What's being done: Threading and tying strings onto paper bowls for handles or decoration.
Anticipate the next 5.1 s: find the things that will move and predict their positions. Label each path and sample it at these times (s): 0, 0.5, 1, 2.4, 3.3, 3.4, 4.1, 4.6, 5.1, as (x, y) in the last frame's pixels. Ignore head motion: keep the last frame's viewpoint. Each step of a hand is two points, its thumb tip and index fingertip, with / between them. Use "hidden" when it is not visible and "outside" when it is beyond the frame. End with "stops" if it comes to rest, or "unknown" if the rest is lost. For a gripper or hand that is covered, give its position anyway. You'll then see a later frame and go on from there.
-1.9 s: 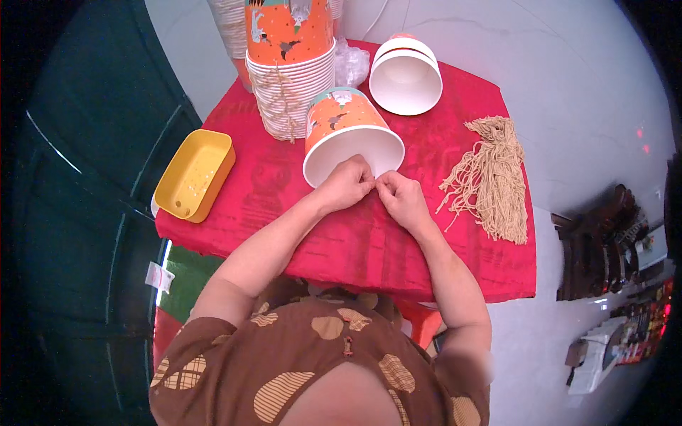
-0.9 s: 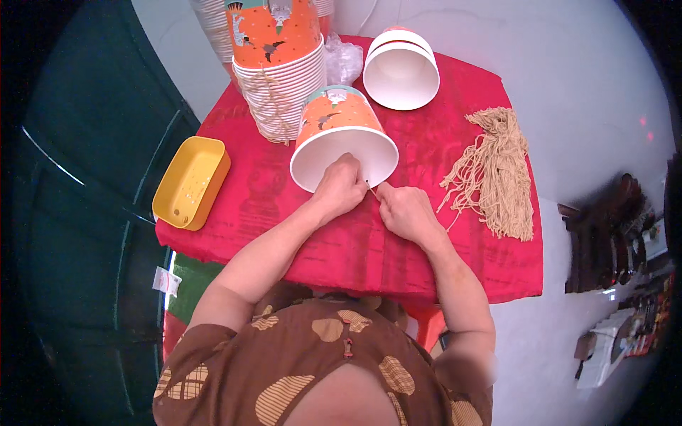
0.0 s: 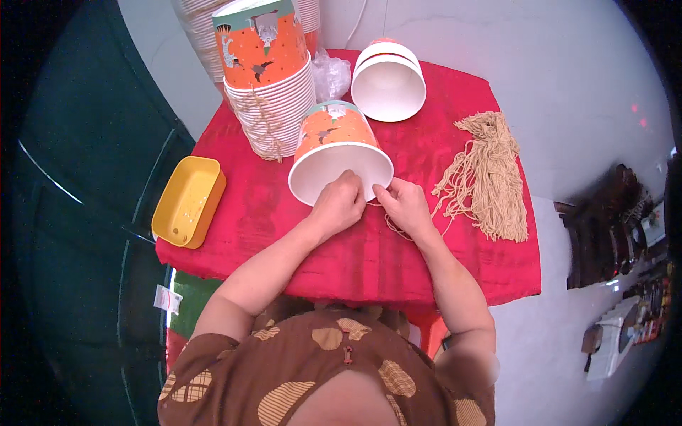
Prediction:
orange Halloween paper bucket: (339, 149) (401, 142) (381, 141) (339, 116) (376, 129) (381, 126) (332, 125) (330, 125) (336, 130)
tan twine string: (392, 228) (399, 229) (399, 229) (360, 198) (367, 207) (366, 205) (363, 216) (360, 221) (361, 221)
left hand: (359, 194)/(355, 192) (384, 221)/(368, 219) (353, 185)/(329, 188) (348, 166)/(358, 180) (360, 177)/(366, 188) (359, 175)/(364, 186) (348, 171)/(351, 195) (350, 167)/(374, 179) (351, 173)/(376, 187)
right hand: (375, 189)/(382, 194) (448, 157)/(449, 149) (430, 169)/(427, 155) (401, 175)/(395, 177) (406, 170)/(399, 176) (414, 167)/(408, 171) (415, 166)/(416, 143) (387, 186)/(389, 154) (380, 197)/(384, 156)

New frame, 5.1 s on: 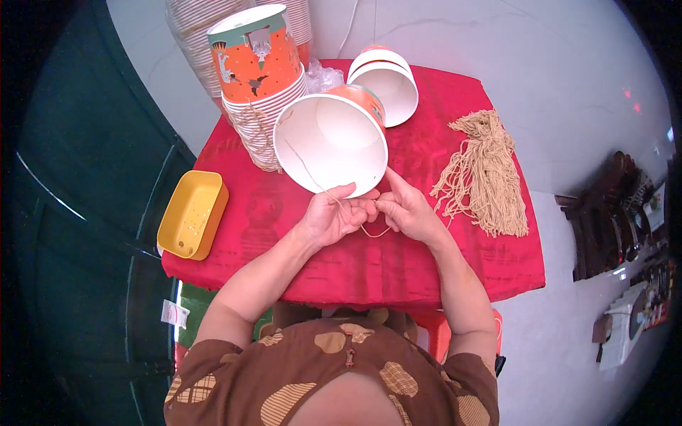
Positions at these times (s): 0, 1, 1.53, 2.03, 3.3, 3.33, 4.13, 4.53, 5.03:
orange Halloween paper bucket: (332, 140) (334, 140) (326, 138) (332, 138) (353, 145) (353, 145) (342, 144) (359, 147) (342, 153)
tan twine string: (361, 227) (361, 227) (358, 221) (332, 196) (320, 173) (320, 173) (327, 179) (352, 196) (346, 238)
left hand: (349, 180)/(375, 193) (344, 183)/(372, 199) (339, 180)/(365, 194) (334, 178)/(342, 214) (342, 188)/(347, 225) (342, 188)/(347, 226) (349, 186)/(367, 211) (364, 189)/(369, 219) (379, 224)/(377, 211)
right hand: (379, 202)/(380, 162) (378, 206)/(379, 164) (380, 197)/(379, 200) (384, 196)/(388, 195) (381, 198)/(382, 196) (381, 198)/(382, 196) (384, 192)/(389, 194) (390, 180)/(394, 194) (381, 183)/(378, 194)

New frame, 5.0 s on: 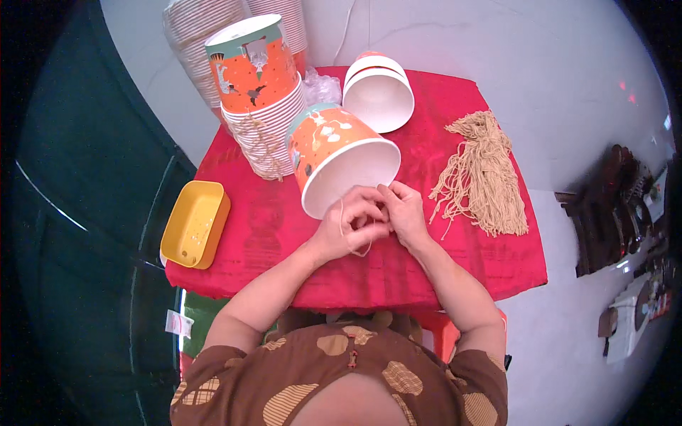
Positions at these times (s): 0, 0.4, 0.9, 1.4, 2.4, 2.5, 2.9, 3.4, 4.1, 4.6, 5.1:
orange Halloween paper bucket: (341, 160) (329, 174) (330, 174) (333, 172) (339, 171) stops
left hand: (379, 228)/(377, 216) (354, 204)/(356, 196) (361, 203)/(357, 202) (358, 204)/(355, 205) (362, 207)/(357, 206) (361, 208)/(357, 207) (367, 208)/(362, 210) (368, 204)/(365, 208) (370, 203)/(366, 206) (368, 217)/(371, 214) (367, 212)/(367, 211)
right hand: (380, 188)/(378, 199) (371, 199)/(365, 205) (368, 203)/(363, 206) (385, 209)/(384, 207) (380, 195)/(385, 200) (379, 195)/(380, 203) (382, 196)/(377, 204) (373, 215)/(391, 224) (377, 227)/(379, 231) (375, 216)/(377, 226) (378, 204)/(375, 196)

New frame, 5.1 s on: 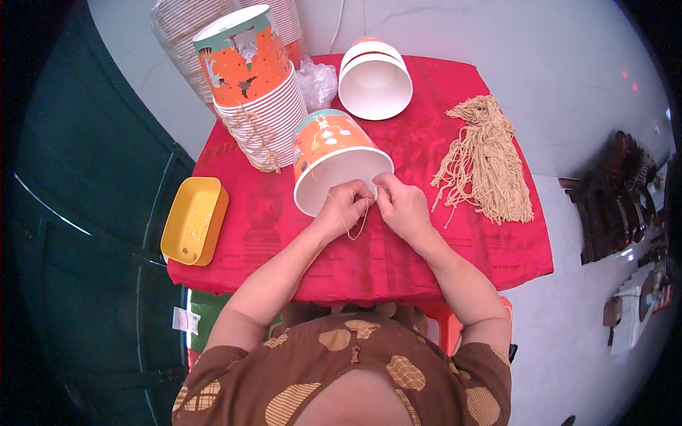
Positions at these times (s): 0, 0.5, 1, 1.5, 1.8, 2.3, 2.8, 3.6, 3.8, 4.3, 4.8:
tan twine string: (350, 234) (346, 232) (345, 227) (344, 223) (342, 222) (347, 220) (348, 218) (344, 223) (344, 225) (342, 218) (338, 219)
left hand: (367, 202)/(367, 200) (364, 200)/(364, 199) (366, 198)/(363, 198) (364, 196)/(361, 197) (363, 197)/(361, 197) (363, 195)/(362, 192) (357, 193)/(357, 187) (362, 194)/(360, 190) (362, 194)/(359, 190) (352, 192)/(352, 191) (352, 195)/(347, 200)
right hand: (378, 192)/(375, 185) (375, 198)/(374, 194) (376, 192)/(380, 192) (373, 196)/(378, 198) (375, 193)/(374, 191) (375, 188)/(371, 186) (374, 189)/(367, 182) (371, 195)/(369, 191) (370, 196)/(371, 192) (374, 206)/(377, 205) (378, 208)/(378, 206)

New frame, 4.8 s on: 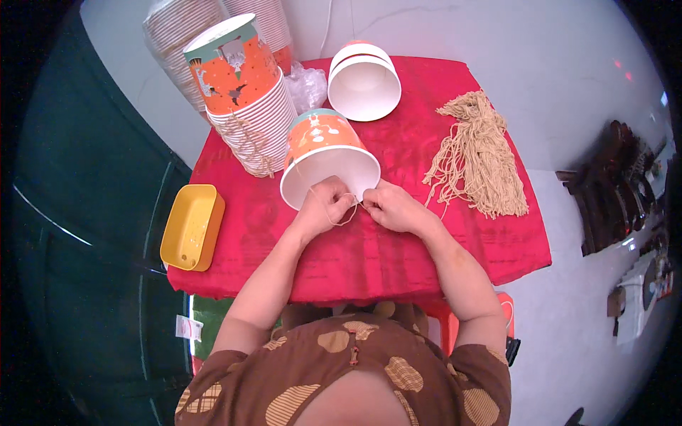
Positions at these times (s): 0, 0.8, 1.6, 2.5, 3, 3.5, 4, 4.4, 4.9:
tan twine string: (332, 220) (338, 220) (345, 224) (344, 215) (347, 210) (346, 205) (345, 202) (342, 209) (342, 209)
left hand: (344, 196)/(341, 202) (356, 200)/(358, 201) (357, 207)/(358, 204) (359, 203)/(357, 202) (354, 195)/(352, 196) (352, 193)/(352, 198) (349, 188)/(349, 195) (348, 198)/(344, 198) (350, 200)/(347, 201)
right hand: (371, 208)/(371, 206) (369, 209)/(370, 207) (368, 207)/(369, 208) (370, 190)/(371, 188) (366, 197)/(365, 193) (358, 201)/(363, 196) stops

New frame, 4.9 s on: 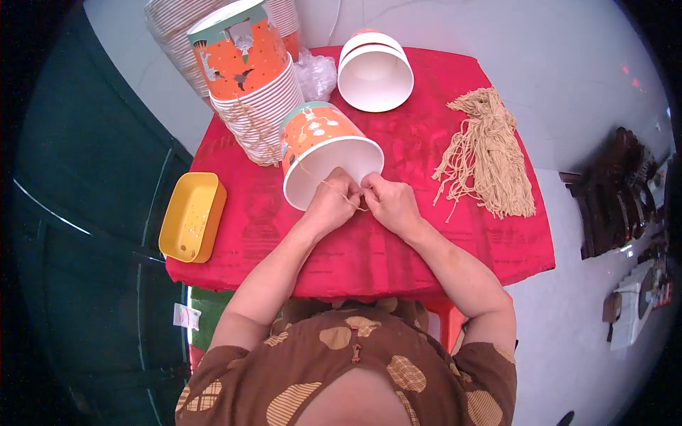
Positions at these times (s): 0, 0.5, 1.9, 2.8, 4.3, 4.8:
orange Halloween paper bucket: (328, 150) (328, 150) (325, 151) (325, 151) (409, 94) (348, 131)
tan twine string: (347, 201) (345, 194) (345, 200) (346, 197) (400, 149) (359, 197)
left hand: (356, 193)/(353, 193) (353, 190)/(351, 192) (353, 191)/(349, 193) (351, 192)/(347, 193) (335, 173)/(343, 166) (282, 151)/(327, 134)
right hand: (366, 189)/(368, 186) (366, 192)/(370, 192) (370, 194)/(372, 193) (378, 199)/(374, 196) (430, 138)/(421, 157) (393, 158)/(392, 171)

